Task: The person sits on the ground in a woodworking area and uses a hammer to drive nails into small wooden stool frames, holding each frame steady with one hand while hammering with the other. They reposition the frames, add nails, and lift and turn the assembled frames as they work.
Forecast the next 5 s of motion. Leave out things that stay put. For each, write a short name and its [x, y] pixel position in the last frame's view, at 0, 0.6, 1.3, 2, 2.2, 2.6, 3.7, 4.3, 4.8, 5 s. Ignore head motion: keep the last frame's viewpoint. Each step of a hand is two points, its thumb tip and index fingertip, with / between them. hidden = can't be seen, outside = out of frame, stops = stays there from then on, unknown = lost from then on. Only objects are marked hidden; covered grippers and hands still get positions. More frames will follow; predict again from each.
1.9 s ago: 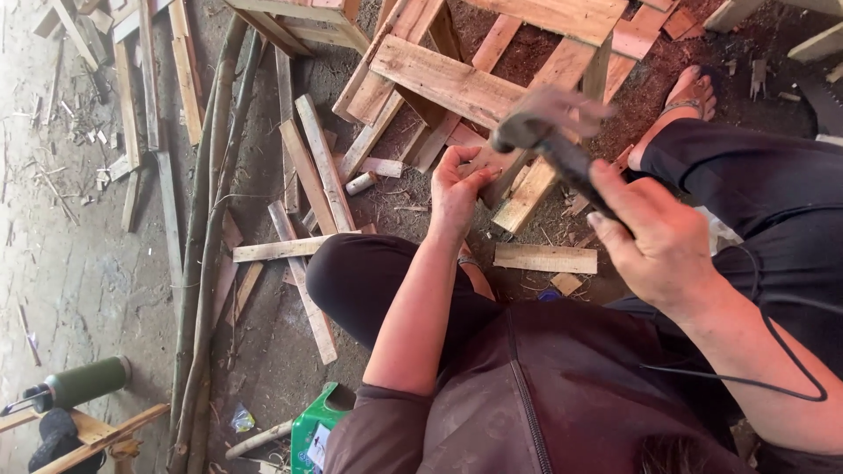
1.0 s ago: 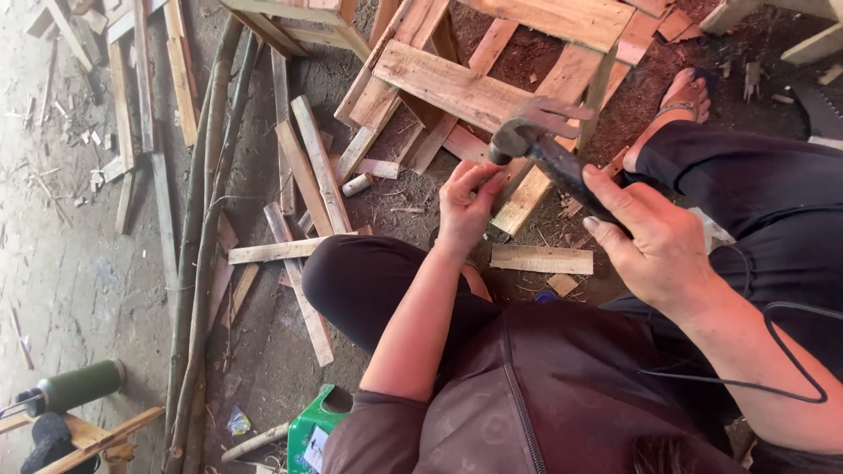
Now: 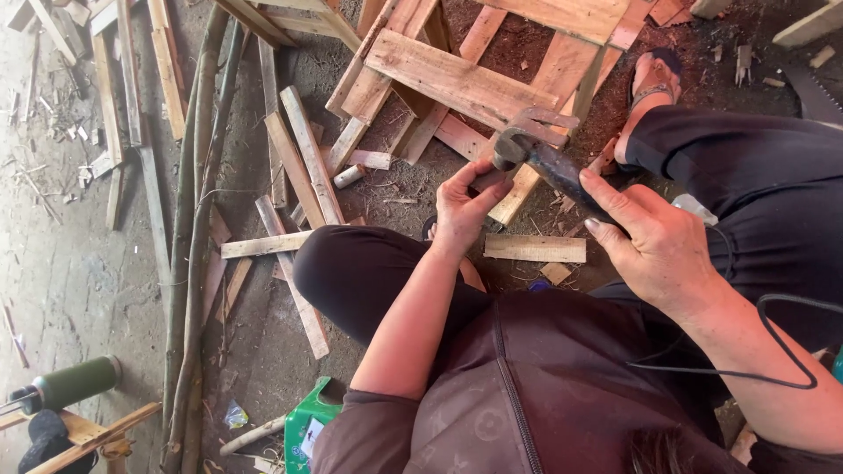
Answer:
claw hammer: [561, 171] [556, 173] [555, 171] [591, 153] [547, 169] [560, 172] [582, 149] [547, 178] [544, 175] [554, 166]
wooden stool frame: [482, 71] [477, 67] [473, 70] [460, 73] [470, 70] [471, 73] [467, 69] [475, 70] stops
left hand: [507, 188]/[498, 164] [511, 188]/[501, 160] [506, 189]/[497, 158] [501, 186]/[490, 148] [505, 189]/[493, 156] [505, 190]/[492, 147] [507, 191]/[488, 141] [508, 191]/[489, 145] [514, 190]/[491, 153] [514, 192]/[493, 156]
right hand: [598, 223]/[587, 179] [594, 234]/[583, 188] [588, 235]/[581, 186] [612, 216]/[621, 166] [587, 228]/[575, 179] [593, 232]/[583, 182] [607, 216]/[609, 157] [591, 229]/[576, 188] [575, 227]/[564, 184] [581, 223]/[579, 179]

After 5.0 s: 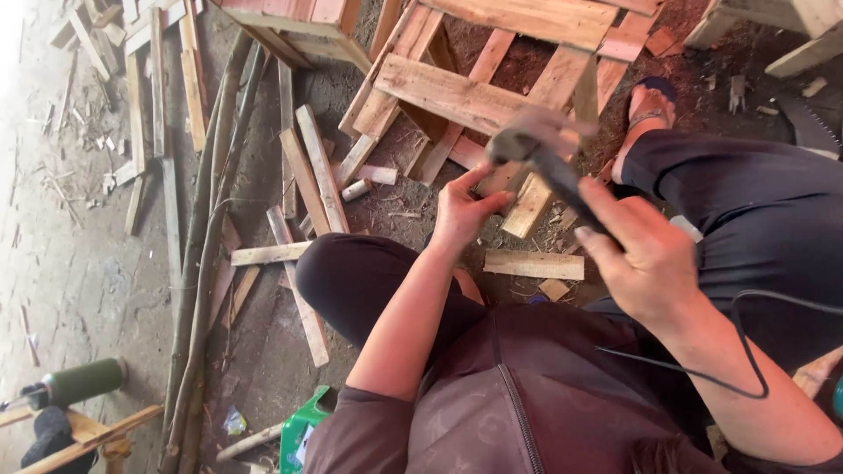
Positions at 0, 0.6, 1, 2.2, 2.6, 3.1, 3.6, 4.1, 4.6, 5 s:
claw hammer: [558, 174] [552, 184] [546, 184] [552, 180] [610, 173] [597, 148] [619, 124] [643, 91] [636, 90] [629, 99]
wooden stool frame: [485, 82] [487, 90] [480, 80] [477, 83] [472, 72] [477, 84] [503, 91] [511, 105] [499, 103] [485, 82]
left hand: [519, 202]/[500, 167] [513, 201]/[495, 163] [505, 193]/[471, 148] [505, 190]/[459, 148] [511, 184]/[449, 138] [512, 206]/[468, 157] [522, 240]/[495, 188] [371, 164]/[391, 164] [371, 133]/[378, 132] [359, 82]/[366, 80]
right hand: [583, 229]/[581, 186] [580, 234]/[575, 191] [572, 233]/[565, 191] [564, 231]/[573, 184] [576, 205]/[596, 187] [562, 153]/[585, 136] [608, 104]/[619, 105] [627, 84]/[639, 71] [610, 88]/[623, 66] [593, 96]/[617, 83]

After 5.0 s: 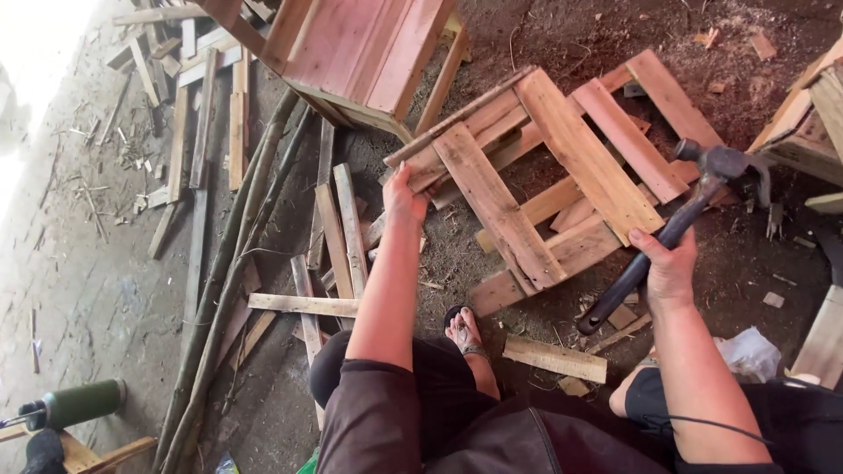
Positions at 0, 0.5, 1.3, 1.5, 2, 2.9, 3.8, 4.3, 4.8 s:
claw hammer: [669, 234] [656, 233] [708, 294] [698, 311] stops
wooden stool frame: [527, 191] [522, 181] [492, 191] [460, 209] [479, 229] [508, 186] [491, 205] [496, 205] [512, 199]
short yellowish wooden slat: [537, 209] [537, 209] [537, 209] [537, 209] [537, 213] [760, 206] [621, 288] stops
left hand: [402, 165]/[410, 163] [384, 165]/[398, 166] [426, 281]/[440, 265] [427, 323]/[438, 316] [437, 304]/[436, 299] [504, 310]/[484, 256] [562, 284]/[542, 239] [558, 273]/[543, 246] [544, 251]/[536, 232]
right hand: [635, 235]/[661, 225] [614, 220]/[647, 215] [710, 284]/[726, 289] [661, 219]/[668, 199] [587, 214]/[560, 180] [822, 184]/outside [573, 272]/[601, 221] [549, 261]/[570, 233] [556, 257]/[583, 218]

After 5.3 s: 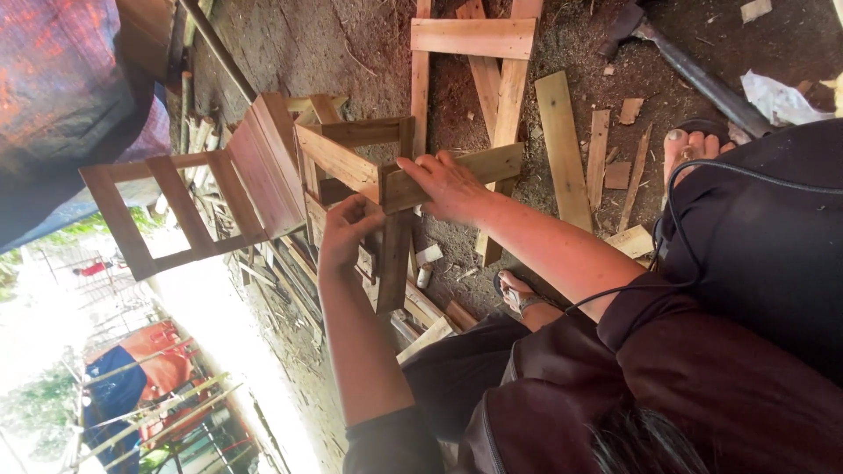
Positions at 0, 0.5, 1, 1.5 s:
short yellowish wooden slat: [562, 151] [562, 151] [562, 151] [597, 139]
left hand: [386, 218]/[375, 212] [404, 215]/[387, 205] [415, 205]/[394, 194] [415, 204]/[396, 198]
right hand: [428, 204]/[405, 161] [448, 154]/[425, 129] [524, 189]/[526, 155] [574, 163]/[586, 169]

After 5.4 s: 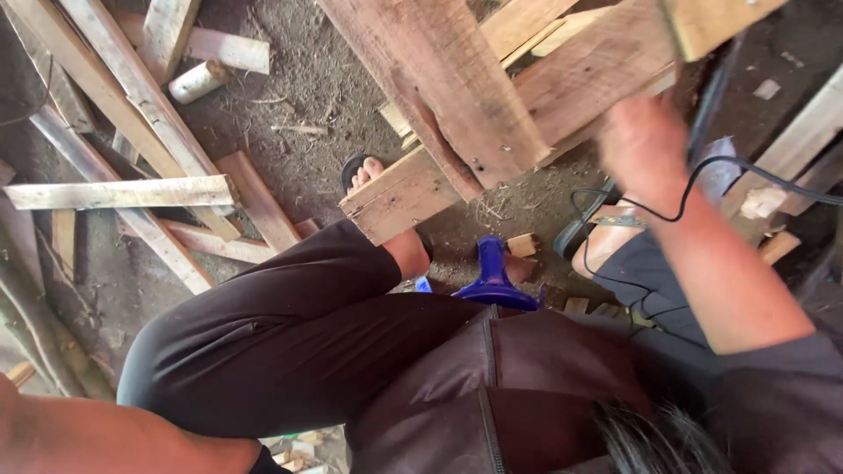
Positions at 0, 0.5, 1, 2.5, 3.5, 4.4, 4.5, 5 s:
wooden stool frame: [494, 72] [494, 72] [494, 72] outside outside outside outside outside
right hand: [611, 135]/[613, 125] [507, 215]/[507, 218] [506, 198]/[499, 195] [739, 100]/[757, 85] [808, 120]/[824, 119] [805, 87]/[808, 100] outside outside

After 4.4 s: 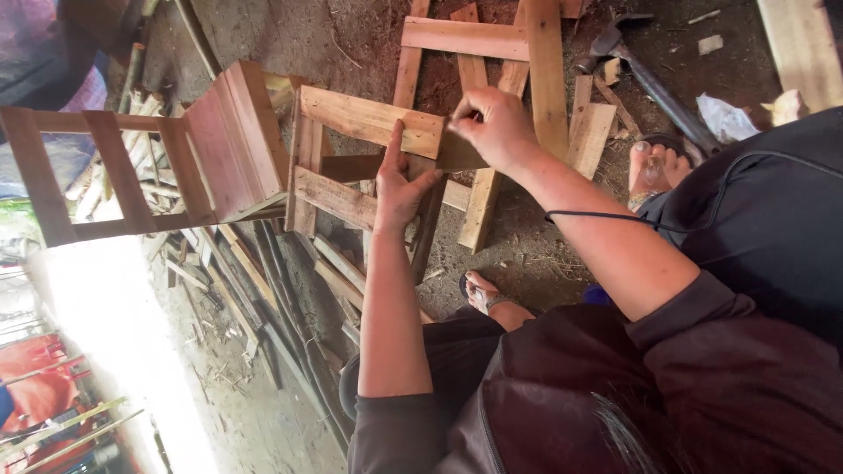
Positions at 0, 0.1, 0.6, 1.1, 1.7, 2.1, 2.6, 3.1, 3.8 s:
claw hammer: [655, 90] [655, 90] [655, 90] [655, 90] [612, 107] [569, 107] [565, 100] stops
wooden stool frame: [369, 161] [367, 160] [358, 172] [353, 170] [368, 158] [368, 151] [367, 145] [362, 144] [358, 143]
left hand: [439, 177]/[399, 123] [434, 179]/[396, 119] [428, 183]/[398, 126] [418, 184]/[380, 125] [437, 180]/[394, 121] [440, 175]/[396, 117] [438, 178]/[400, 118] [435, 176]/[397, 119] [427, 174]/[392, 117]
right hand: [456, 127]/[458, 130] [482, 120]/[486, 121] [821, 191]/outside [689, 248]/[694, 246] [614, 178]/[632, 163] [557, 184]/[571, 172] [618, 113]/[622, 112] [653, 124]/[655, 115] [709, 186]/[732, 161]

